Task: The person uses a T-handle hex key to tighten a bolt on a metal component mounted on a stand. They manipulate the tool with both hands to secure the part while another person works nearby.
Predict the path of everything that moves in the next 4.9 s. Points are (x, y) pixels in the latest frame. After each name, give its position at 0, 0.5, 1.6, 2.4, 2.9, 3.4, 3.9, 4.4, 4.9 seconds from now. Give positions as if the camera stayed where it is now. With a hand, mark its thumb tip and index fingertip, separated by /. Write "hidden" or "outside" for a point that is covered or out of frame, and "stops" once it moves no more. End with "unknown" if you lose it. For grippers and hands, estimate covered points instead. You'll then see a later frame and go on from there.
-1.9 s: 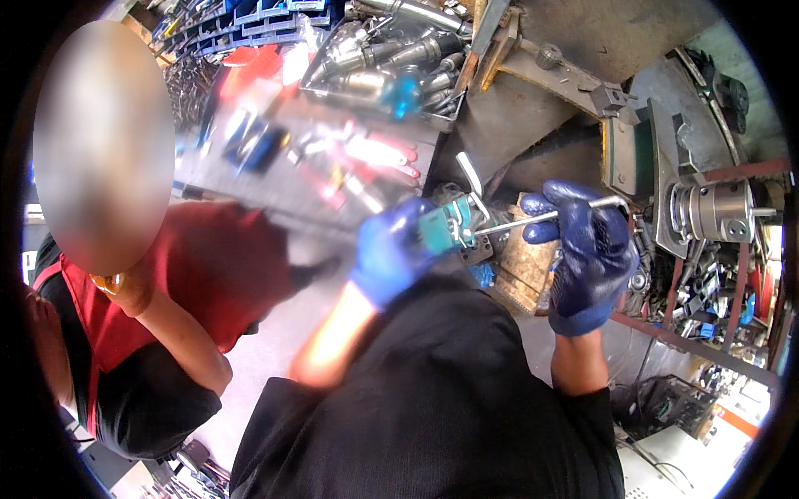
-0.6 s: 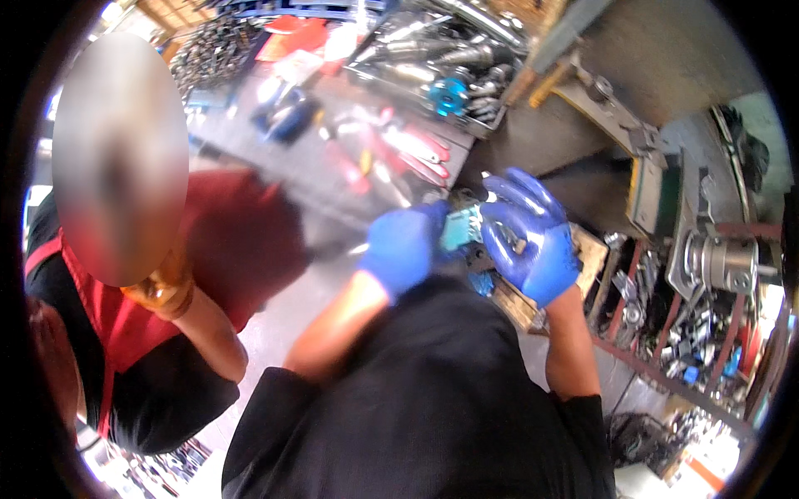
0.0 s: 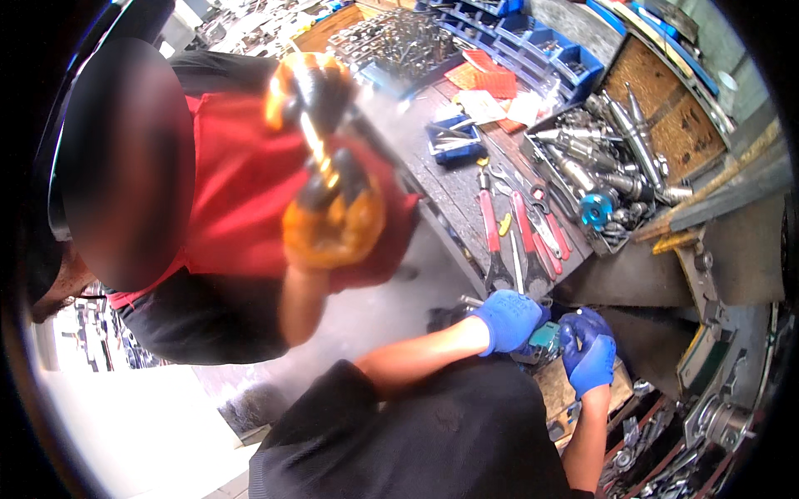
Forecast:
teal holder with hex key set: (542, 336) (534, 323) (579, 343) (592, 351) (571, 347) (453, 201) hidden hidden hidden
long steel hex key: hidden hidden hidden hidden (586, 361) (591, 359) (594, 366) (667, 421) (729, 406)
left hand: (530, 334)/(533, 320) (529, 328)/(531, 309) (539, 342)/(541, 319) (551, 350)/(554, 327) (535, 354)/(540, 330) (454, 227)/(446, 218) (586, 308)/(595, 295) (666, 402)/(668, 395) (735, 379)/(739, 373)
right hand: (566, 328)/(568, 321) (562, 327)/(566, 312) (573, 351)/(584, 334) (586, 355)/(590, 343) (607, 370)/(604, 362) (600, 390)/(608, 380) (607, 392)/(603, 386) (664, 443)/(671, 427) (727, 433)/(723, 415)

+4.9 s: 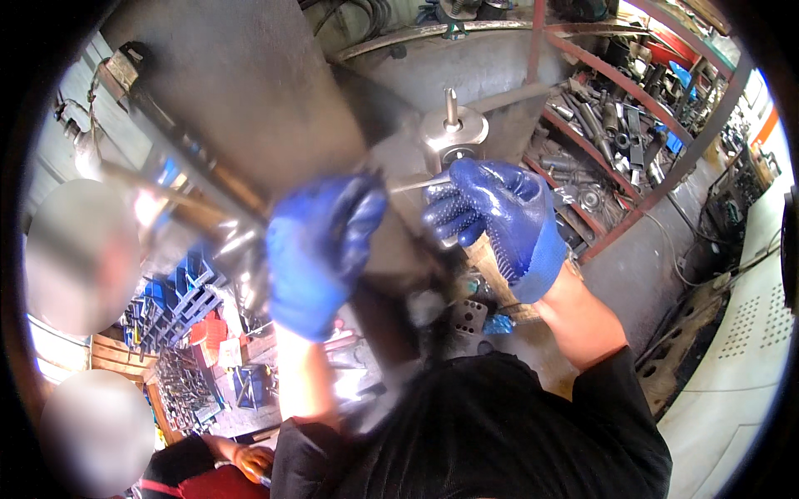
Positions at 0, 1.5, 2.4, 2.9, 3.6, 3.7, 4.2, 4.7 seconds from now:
long steel hex key: (415, 185) (427, 171) (443, 210) (445, 205) (418, 214) (416, 208) (397, 179) (400, 192)
left hand: (368, 199)/(365, 188) (403, 185)/(360, 193) (416, 231)/(408, 228) (416, 236)/(417, 228) (374, 236)/(380, 224) (366, 227)/(372, 213) (347, 175)/(353, 163) (376, 199)/(374, 194)
right hand: (463, 162)/(438, 182) (440, 176)/(477, 95) (434, 188)/(470, 102) (482, 183)/(493, 158) (464, 181)/(441, 197) (464, 175)/(438, 195) (439, 171)/(409, 184) (429, 182)/(425, 199)

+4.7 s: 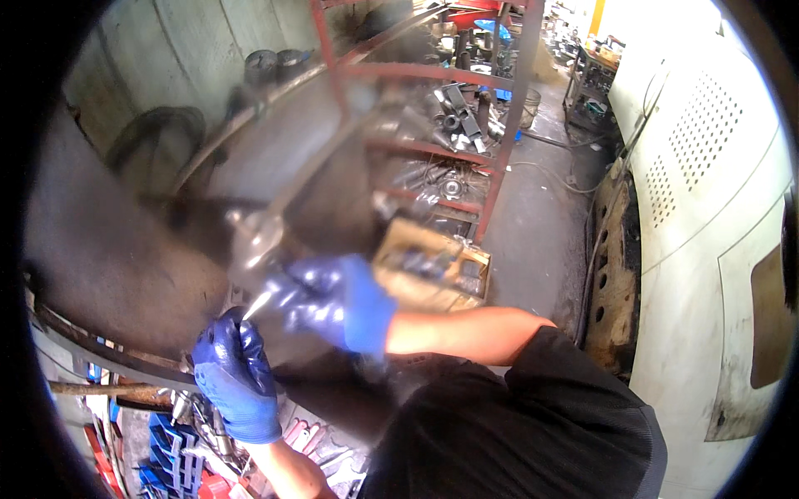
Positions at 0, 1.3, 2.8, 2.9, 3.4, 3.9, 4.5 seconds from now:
long steel hex key: (257, 304) (303, 276) (320, 283) (332, 275) (336, 274) (322, 302) (331, 301)
left hand: (243, 321)/(242, 314) (302, 307)/(301, 323) (303, 321)/(281, 296) (323, 302)/(320, 271) (306, 272)/(332, 259) (282, 281)/(320, 268) (282, 276)/(316, 250)
right hand: (271, 285)/(281, 297) (259, 264)/(237, 191) (381, 311)/(362, 288) (383, 309)/(365, 284) (381, 328)/(362, 293) (376, 374)/(332, 368) (392, 365)/(338, 357)

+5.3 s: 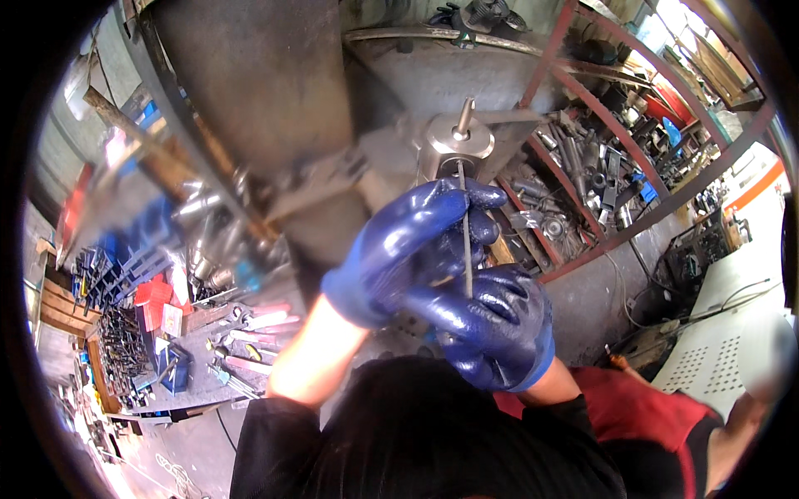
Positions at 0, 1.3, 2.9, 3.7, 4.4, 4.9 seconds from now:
left hand: (451, 192)/(484, 188) (443, 197)/(477, 194) (443, 183)/(479, 183) (471, 208)/(493, 195) (457, 208)/(495, 207) (453, 204)/(484, 202)
right hand: (432, 341)/(417, 300) (445, 344)/(433, 306) (463, 337)/(446, 281) (467, 331)/(500, 282) (520, 255)/(522, 220) (469, 92)/(452, 91)

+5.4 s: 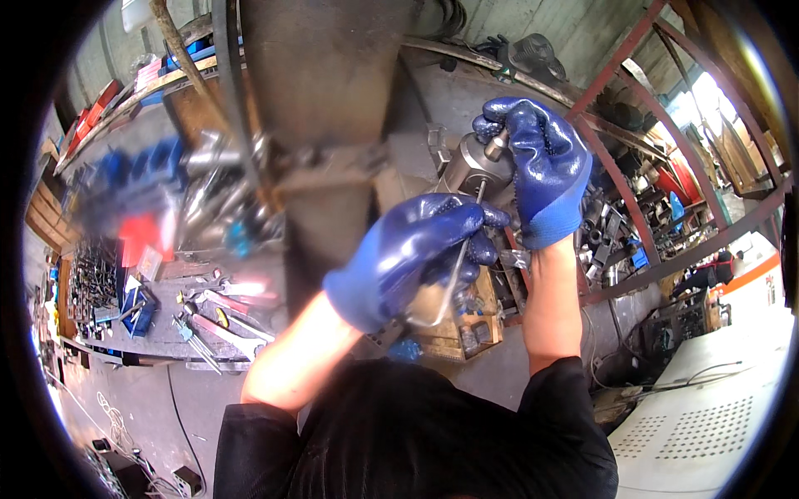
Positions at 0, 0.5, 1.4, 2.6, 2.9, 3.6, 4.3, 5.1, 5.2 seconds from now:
long steel hex key: (463, 253) (465, 256) (450, 242) (456, 257) (444, 256) (455, 252) (372, 286) (401, 289) (452, 274)
left hand: (470, 211)/(496, 220) (472, 210)/(498, 223) (399, 327)/(382, 279) (435, 348)/(449, 317) (398, 346)/(415, 301) (435, 314)/(446, 279) (382, 362)/(396, 343) (396, 366)/(412, 345) (429, 361)/(447, 338)
right hand: (517, 110)/(495, 107) (566, 213)/(544, 205) (448, 308)/(414, 281) (464, 244)/(420, 260) (454, 230)/(411, 251) (464, 234)/(426, 241) (504, 127)/(498, 105) (521, 112)/(502, 103) (538, 124)/(524, 108)

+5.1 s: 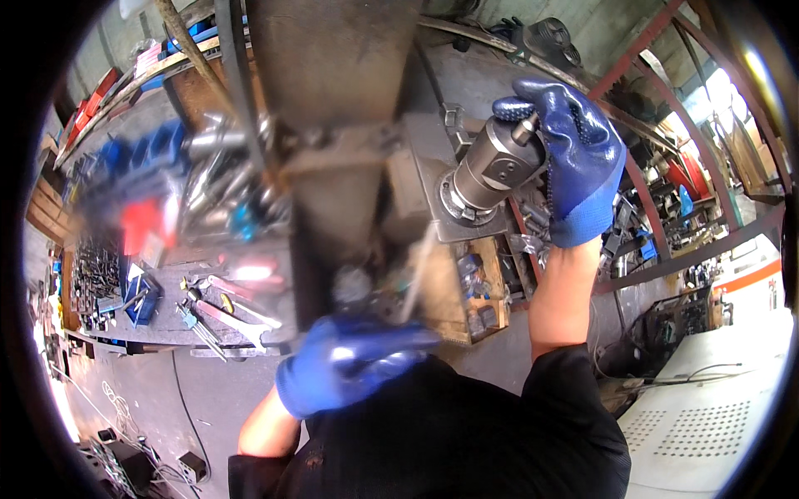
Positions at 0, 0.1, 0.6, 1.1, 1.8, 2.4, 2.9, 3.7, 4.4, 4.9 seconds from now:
long steel hex key: (417, 277) (472, 263) (487, 233) (480, 231) (479, 230) (486, 236) (481, 242) (491, 249) (470, 252) (468, 252)
left hand: (411, 359)/(426, 335) (446, 354)/(464, 329) (482, 325)/(494, 299) (475, 324)/(482, 297) (477, 326)/(484, 297) (473, 338)/(483, 290) (478, 359)/(480, 305) (462, 355)/(487, 322) (443, 340)/(461, 329) (422, 342)/(456, 325)
right hand: (550, 96)/(529, 85) (567, 109)/(551, 92) (611, 218)/(597, 189) (538, 229)/(527, 200) (498, 227)/(477, 203) (520, 206)/(469, 206) (500, 195)/(462, 210) (503, 193)/(448, 219) (486, 211)/(440, 234) (489, 212)/(444, 229)

